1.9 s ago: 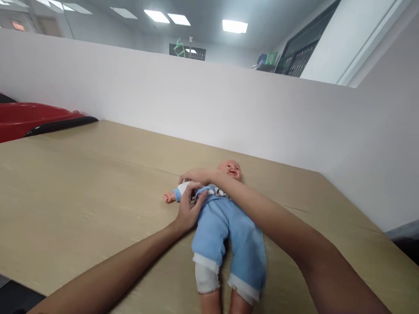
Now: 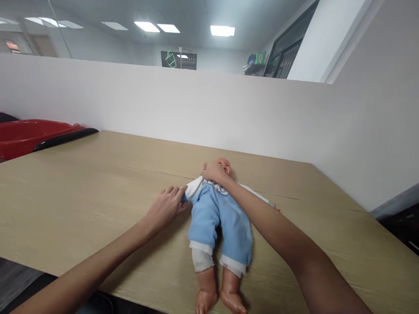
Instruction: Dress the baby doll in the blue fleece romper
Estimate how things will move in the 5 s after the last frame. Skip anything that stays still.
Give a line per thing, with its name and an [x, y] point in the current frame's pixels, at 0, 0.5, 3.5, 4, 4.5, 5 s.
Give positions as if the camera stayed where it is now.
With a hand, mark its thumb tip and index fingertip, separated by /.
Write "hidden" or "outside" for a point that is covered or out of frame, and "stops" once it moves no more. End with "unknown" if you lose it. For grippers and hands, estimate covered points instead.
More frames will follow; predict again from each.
left hand: [184, 203]/[186, 191] [176, 197]/[175, 192] [232, 177]/[231, 179] [232, 182]/[233, 183] [229, 180]/[229, 178] [207, 196]/[205, 194]
right hand: [205, 175]/[205, 173] [211, 180]/[218, 182] unknown

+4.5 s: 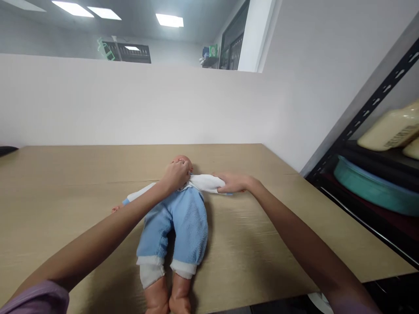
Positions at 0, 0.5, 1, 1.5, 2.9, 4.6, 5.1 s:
baby doll in blue and white fleece romper: [179, 205] [179, 207] [182, 205] [188, 204] [186, 206] [183, 193] [171, 197]
left hand: [188, 173]/[188, 172] [161, 196]/[162, 193] [160, 190]/[161, 196] [167, 194]/[165, 194] [164, 273]/[162, 280] [179, 144]/[188, 151] unknown
right hand: [217, 195]/[207, 183] [210, 195]/[206, 190] [200, 188]/[198, 191] [206, 190]/[209, 188] [185, 212]/[177, 202] [213, 189]/[216, 186] [197, 202]/[197, 193]

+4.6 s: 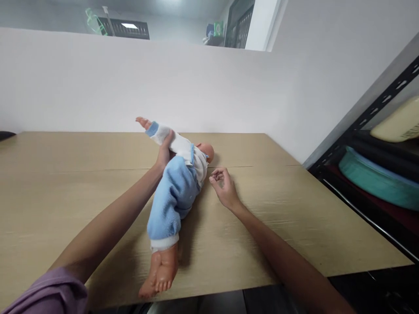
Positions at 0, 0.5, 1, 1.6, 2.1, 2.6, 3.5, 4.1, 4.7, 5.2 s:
baby doll in blue and white fleece romper: [180, 181] [168, 185] [168, 185] [175, 185] [176, 184] [174, 188] [181, 181] [179, 180] [182, 181] [187, 182]
right hand: [211, 178]/[214, 175] [194, 191]/[194, 182] [191, 186]/[193, 180] [192, 185]/[195, 179] [197, 175]/[201, 174] [190, 175]/[190, 179] [196, 167]/[199, 172] [216, 164]/[215, 168] [209, 167]/[209, 174] [208, 167]/[209, 169]

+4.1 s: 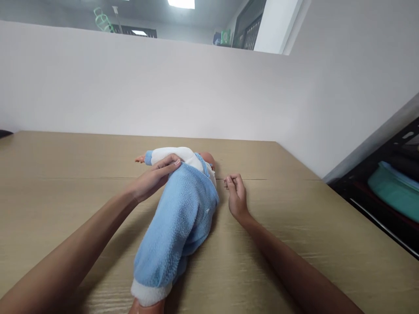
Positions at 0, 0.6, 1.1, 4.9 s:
baby doll in blue and white fleece romper: [186, 199] [189, 197] [195, 199] outside
left hand: [182, 163]/[180, 169] [184, 169]/[182, 170] [189, 173]/[177, 155] outside
right hand: [229, 178]/[226, 182] [219, 180]/[219, 188] [219, 180]/[219, 182] unknown

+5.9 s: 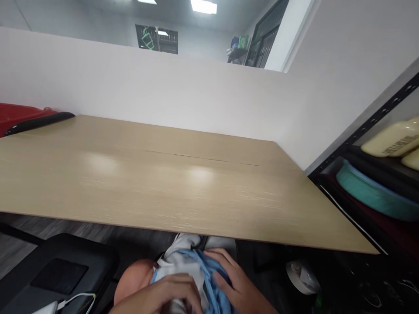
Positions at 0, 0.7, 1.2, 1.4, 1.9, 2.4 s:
baby doll in blue and white fleece romper: [193, 279] [189, 290] [196, 291] [197, 294] [197, 298] [192, 294]
right hand: [214, 276]/[204, 257] [177, 249]/[181, 250] [190, 236]/[190, 239] [197, 235]/[196, 240] [216, 238]/[215, 247] [232, 253]/[231, 264]

